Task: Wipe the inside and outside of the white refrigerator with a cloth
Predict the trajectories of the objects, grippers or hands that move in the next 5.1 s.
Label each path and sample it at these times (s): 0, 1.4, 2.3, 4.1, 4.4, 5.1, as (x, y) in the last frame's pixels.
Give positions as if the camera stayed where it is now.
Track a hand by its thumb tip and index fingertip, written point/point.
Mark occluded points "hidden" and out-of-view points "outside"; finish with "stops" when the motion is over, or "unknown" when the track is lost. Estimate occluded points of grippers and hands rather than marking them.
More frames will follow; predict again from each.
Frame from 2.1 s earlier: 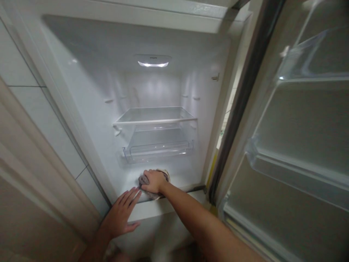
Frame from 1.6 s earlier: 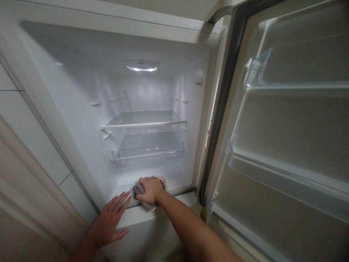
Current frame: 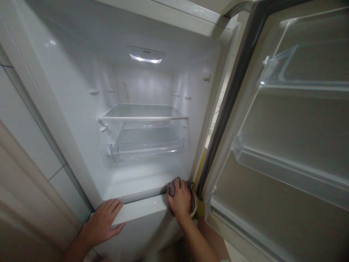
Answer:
gray-brown cloth with beige trim: (182, 195) (156, 201) (135, 210) (135, 212) (135, 211) (135, 203)
left hand: (123, 219)/(124, 206) (123, 218)/(123, 205) (113, 210)/(121, 202) stops
right hand: (171, 190)/(174, 182) (139, 206)/(143, 193) unknown

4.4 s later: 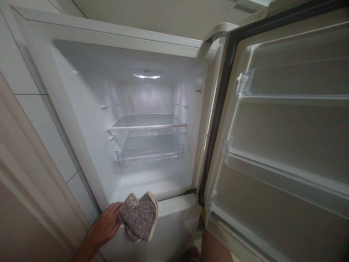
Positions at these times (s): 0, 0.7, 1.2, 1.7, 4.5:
gray-brown cloth with beige trim: (139, 216) (139, 208) (134, 215) (138, 212) (192, 40)
left hand: (118, 216)/(126, 207) (118, 217)/(126, 207) (120, 215)/(123, 208) (139, 200)/(124, 204) (204, 1)/(189, 22)

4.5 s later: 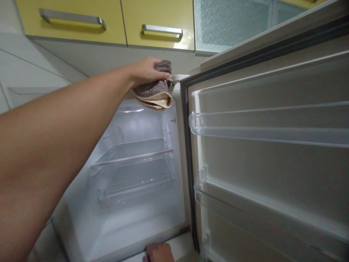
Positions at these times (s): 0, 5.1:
gray-brown cloth with beige trim: (154, 87) (124, 213)
left hand: (156, 64)/(148, 77) (129, 207)/(126, 206)

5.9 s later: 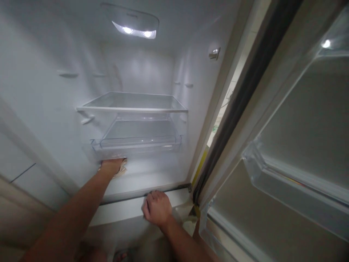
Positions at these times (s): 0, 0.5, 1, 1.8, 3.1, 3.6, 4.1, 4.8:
gray-brown cloth with beige trim: hidden hidden (173, 161) (134, 184) (95, 222) (58, 249) outside (117, 208)
clear plastic fridge drawer: (139, 140) (139, 140) (139, 140) (139, 140) (131, 181) (127, 232) (136, 209) (144, 169)
right hand: (146, 203)/(148, 202) (145, 208)/(149, 206) (145, 207)/(149, 203) (147, 204)/(148, 202) (128, 205)/(130, 190) outside (132, 245)/(135, 217) (103, 237)/(120, 190)

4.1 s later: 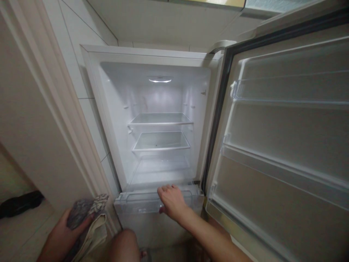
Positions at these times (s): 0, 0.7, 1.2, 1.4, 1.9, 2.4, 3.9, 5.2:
gray-brown cloth with beige trim: (89, 224) (152, 182) (165, 147) (169, 138) (166, 141) (152, 134) (167, 137) hidden
clear plastic fridge drawer: (159, 194) (160, 167) stops
left hand: (92, 210)/(81, 207) (147, 179)/(147, 171) (145, 197)/(151, 190) (140, 205)/(148, 193) (141, 207)/(149, 193) (142, 211)/(150, 195) (142, 203)/(149, 192) (141, 206)/(149, 192)
right hand: (159, 213)/(160, 195) (147, 193)/(153, 170) unknown

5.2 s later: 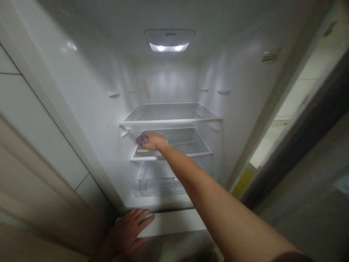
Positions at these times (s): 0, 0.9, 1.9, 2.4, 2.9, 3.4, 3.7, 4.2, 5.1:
gray-brown cloth with beige trim: hidden (167, 134) (143, 146) (184, 136) (165, 132) (148, 129) (144, 135) (131, 160) (141, 131)
left hand: (145, 237)/(156, 217) (145, 237)/(155, 217) (146, 237)/(156, 217) (146, 235)/(156, 217) (148, 228)/(155, 219) (148, 231)/(156, 220) (148, 241)/(155, 217) (146, 235)/(156, 216) (148, 246)/(156, 217)

